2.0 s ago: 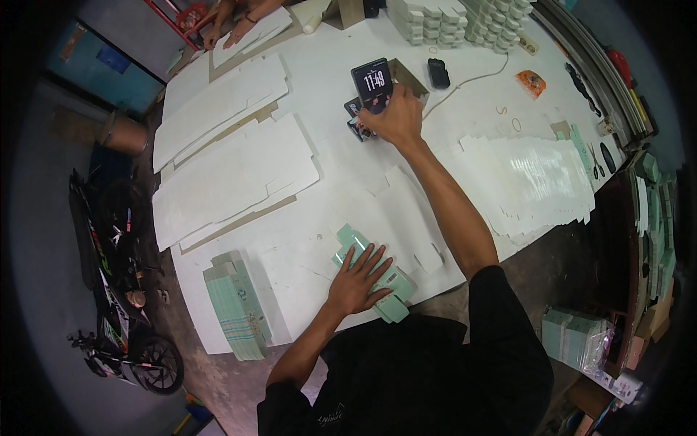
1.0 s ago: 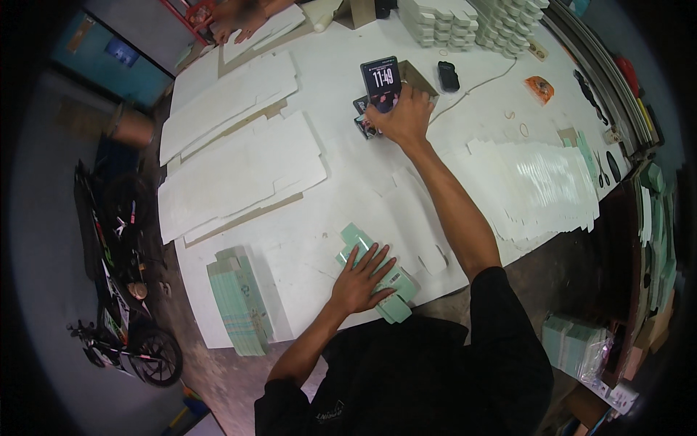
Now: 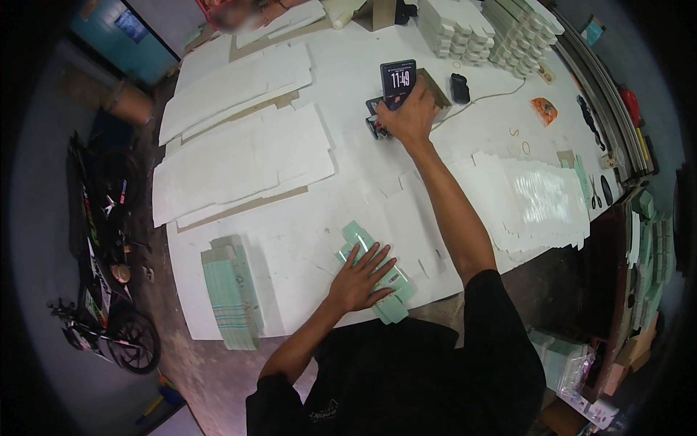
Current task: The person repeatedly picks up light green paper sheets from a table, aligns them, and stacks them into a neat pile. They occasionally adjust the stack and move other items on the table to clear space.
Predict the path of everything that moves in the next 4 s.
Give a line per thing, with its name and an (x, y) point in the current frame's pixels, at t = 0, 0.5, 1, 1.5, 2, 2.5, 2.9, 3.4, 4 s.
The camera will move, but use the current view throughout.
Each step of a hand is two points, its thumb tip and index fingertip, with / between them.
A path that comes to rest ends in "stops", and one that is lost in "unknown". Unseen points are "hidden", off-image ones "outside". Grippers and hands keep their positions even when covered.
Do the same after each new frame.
light green paper sheet: (405, 223) (405, 223) (406, 243) (404, 231) (388, 261) (391, 266) hidden hidden hidden
light green paper sheet: hidden hidden hidden hidden hidden (420, 226) (393, 259) (394, 265) hidden
light green paper sheet: hidden hidden hidden hidden hidden hidden hidden (418, 224) (394, 258)
left hand: (391, 291)/(394, 259) (389, 289)/(390, 255) (368, 295)/(369, 258) (390, 286)/(390, 257) (380, 292)/(393, 258) (396, 284)/(405, 258) (380, 280)/(401, 254) (400, 282)/(411, 260) (406, 302)/(420, 271)
right hand: (382, 105)/(421, 78) (382, 198)/(398, 171) (385, 260)/(416, 236) (414, 239)/(420, 226) (405, 261)/(403, 245) (434, 242)/(441, 220) (401, 255)/(406, 241) (437, 243)/(439, 218) (446, 237)/(459, 217)

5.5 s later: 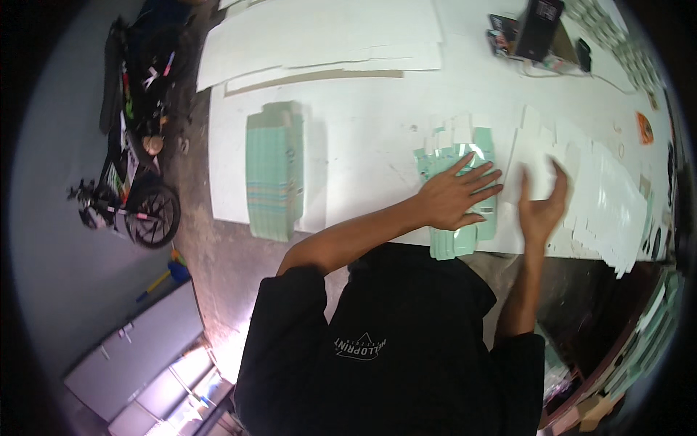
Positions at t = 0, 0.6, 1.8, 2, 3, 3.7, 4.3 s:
light green paper sheet: hidden hidden hidden hidden (534, 172) (495, 193) hidden
left hand: (480, 220)/(497, 190) (481, 221)/(497, 187) (440, 203)/(480, 188) (440, 228)/(488, 204) (478, 210)/(496, 195) (470, 235)/(505, 199) (475, 227)/(503, 192)
right hand: (521, 176)/(548, 156) (277, 185)/(293, 132) (486, 188)/(490, 178) (524, 186)/(540, 176) (533, 200)/(544, 182) (522, 194)/(520, 185) (492, 197)/(490, 175)

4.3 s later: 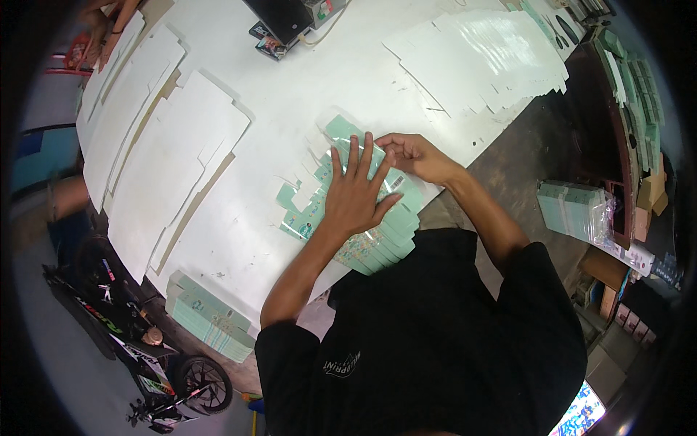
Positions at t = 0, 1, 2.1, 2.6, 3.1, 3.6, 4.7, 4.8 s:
light green paper sheet: hidden (409, 145) (383, 162) (383, 162) hidden hidden hidden hidden
light green paper sheet: hidden hidden (436, 81) (406, 106) (389, 160) hidden hidden hidden
light green paper sheet: hidden hidden hidden hidden (428, 91) (402, 142) hidden hidden
left hand: (398, 198)/(389, 152) (399, 190)/(395, 151) (397, 204)/(405, 158) (382, 176)/(394, 144) (415, 196)/(418, 164) (395, 193)/(421, 166) (415, 205)/(394, 149) (413, 197)/(403, 150)
right hand: (386, 164)/(369, 148) (399, 173)/(424, 161) (423, 109)/(428, 99) (416, 127)/(418, 112) (449, 109)/(441, 87) (409, 135)/(408, 141) (406, 173)/(410, 169) (409, 179)/(410, 172)

